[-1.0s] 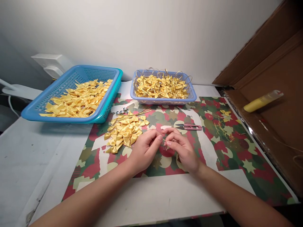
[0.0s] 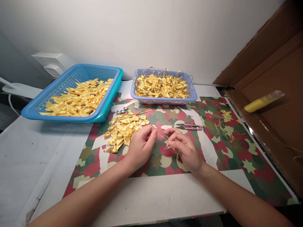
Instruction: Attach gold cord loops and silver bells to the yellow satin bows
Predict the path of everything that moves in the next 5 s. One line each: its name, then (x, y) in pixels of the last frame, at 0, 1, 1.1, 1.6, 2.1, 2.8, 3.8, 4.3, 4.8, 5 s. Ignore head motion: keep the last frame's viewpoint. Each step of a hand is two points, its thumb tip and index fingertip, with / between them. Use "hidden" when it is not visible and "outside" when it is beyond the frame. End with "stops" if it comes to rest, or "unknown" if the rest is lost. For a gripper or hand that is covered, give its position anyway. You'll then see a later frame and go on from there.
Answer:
gold cord with needle: (164, 139) (173, 149) (173, 149) (173, 147) (173, 147) (172, 148) (172, 147) (172, 146) (167, 142) (168, 138)
left hand: (157, 130)/(153, 141) (176, 152)/(177, 156) (178, 152)/(172, 165) (172, 145)/(160, 158) (170, 144)/(159, 157) (171, 146)/(159, 157) (171, 145)/(160, 157) (172, 145)/(160, 157) (165, 138)/(158, 152) (164, 138)/(162, 152)
right hand: (170, 142)/(170, 148) (179, 150)/(175, 155) (177, 151)/(173, 155) (178, 150)/(177, 146) (179, 146)/(179, 150) (176, 147)/(175, 150) (179, 150)/(177, 148) (179, 146)/(177, 150) (181, 132)/(186, 125) (186, 129)/(189, 128)

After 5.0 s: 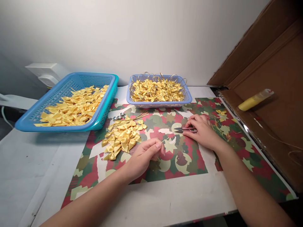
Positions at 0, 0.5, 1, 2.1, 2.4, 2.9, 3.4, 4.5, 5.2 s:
pink thread snips: (186, 130) (175, 140) (173, 143) (177, 129) (178, 130) (180, 129) stops
gold cord with needle: (165, 143) (164, 140) (164, 139) (163, 139) (153, 130) (171, 175) (182, 164) (179, 175) (178, 174)
left hand: (162, 142)/(160, 156) (162, 142)/(161, 155) (161, 141)/(161, 155) (161, 141)/(161, 155) (148, 134)/(152, 149) (188, 213)/(175, 213) (168, 205)/(178, 205) (163, 134)/(159, 126) (164, 139)/(160, 140)
right hand: (183, 132)/(186, 130) (178, 134)/(178, 144) (174, 136)/(174, 146) (176, 130)/(177, 130) (174, 133)/(175, 131) (168, 149)/(171, 161) (179, 134)/(183, 143) (170, 140)/(170, 148) (176, 140)/(171, 144)

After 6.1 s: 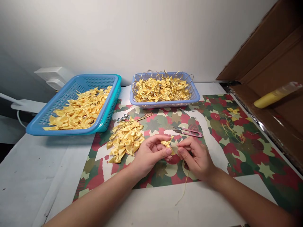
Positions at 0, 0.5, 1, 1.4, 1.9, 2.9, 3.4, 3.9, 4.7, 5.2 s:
yellow satin bow: (168, 147) (172, 151) (170, 149) (172, 144) (174, 149) (174, 148) (171, 143) (171, 145) stops
left hand: (174, 150)/(171, 140) (175, 156)/(171, 139) (175, 153)/(168, 141) (172, 145)/(163, 140) (172, 144)/(167, 142) (173, 147)/(169, 145) (170, 145)/(169, 141) (172, 148)/(171, 139) stops
right hand: (179, 149)/(178, 151) (184, 144)/(182, 149) (174, 148)/(172, 154) (179, 142)/(176, 146) (180, 142)/(177, 147) (183, 139)/(180, 143) (180, 157)/(175, 162) (179, 150)/(175, 155) (178, 150)/(174, 153) (178, 150)/(172, 153)

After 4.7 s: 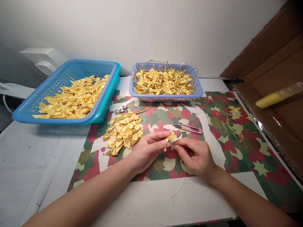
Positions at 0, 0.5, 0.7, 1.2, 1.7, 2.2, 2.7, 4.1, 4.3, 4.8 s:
left hand: (171, 143)/(171, 134) (172, 144)/(173, 136) (173, 146)/(173, 138) (173, 144)/(174, 136) (170, 141)/(170, 133) (171, 141)/(171, 133) (171, 142)/(171, 134) (174, 145)/(177, 139) (174, 146)/(177, 139) (171, 147)/(175, 141)
right hand: (178, 145)/(173, 149) (178, 145)/(171, 148) (177, 146)/(172, 151) (177, 145)/(173, 150) (178, 145)/(174, 150) (178, 145)/(174, 150) (178, 145)/(174, 150) (174, 143)/(172, 153) stops

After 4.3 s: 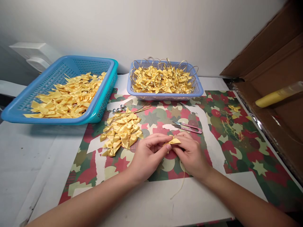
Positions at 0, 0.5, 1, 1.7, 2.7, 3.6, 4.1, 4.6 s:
gold cord with needle: (184, 178) (184, 179) (184, 179) (184, 178) (186, 177) (184, 183) (185, 184) (185, 186)
yellow satin bow: (173, 143) (170, 144) (171, 143) (168, 143) (169, 139) (166, 148) (169, 150) (170, 151)
left hand: (173, 146)/(176, 140) (170, 147)/(174, 141) (169, 146)/(175, 141) (168, 145)/(171, 147) (168, 145)/(169, 138) (170, 148)/(174, 141) (168, 148)/(176, 144) (169, 146)/(173, 143)
right hand: (173, 143)/(171, 153) (172, 143)/(169, 155) (171, 143)/(166, 152) (170, 143)/(165, 150) (179, 140)/(176, 141) (169, 145)/(169, 148) (174, 145)/(171, 149) (171, 148)/(167, 150)

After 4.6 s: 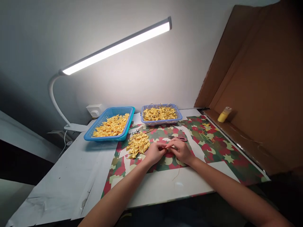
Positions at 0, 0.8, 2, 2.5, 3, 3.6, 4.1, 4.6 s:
gold cord with needle: (179, 169) (180, 135) (166, 140) (167, 136) (168, 135) (167, 135) (170, 132) (174, 121)
yellow satin bow: (168, 149) (169, 148) (167, 150) (167, 150) (167, 150) (167, 150) (167, 150) (172, 145)
small silver bell: hidden hidden (143, 131) (150, 122) (161, 123) (164, 126) (162, 122) (170, 141)
left hand: (168, 149)/(170, 148) (170, 148)/(170, 143) (144, 130)/(141, 128) (153, 120)/(148, 127) (161, 117)/(160, 128) (164, 126)/(163, 127) (160, 122)/(161, 123) (172, 148)/(169, 146)
right hand: (168, 146)/(166, 149) (189, 110)/(189, 111) (162, 130)/(161, 133) (162, 125)/(162, 130) (164, 122)/(163, 128) (166, 123)/(164, 127) (163, 125)/(161, 127) (176, 112)/(173, 113)

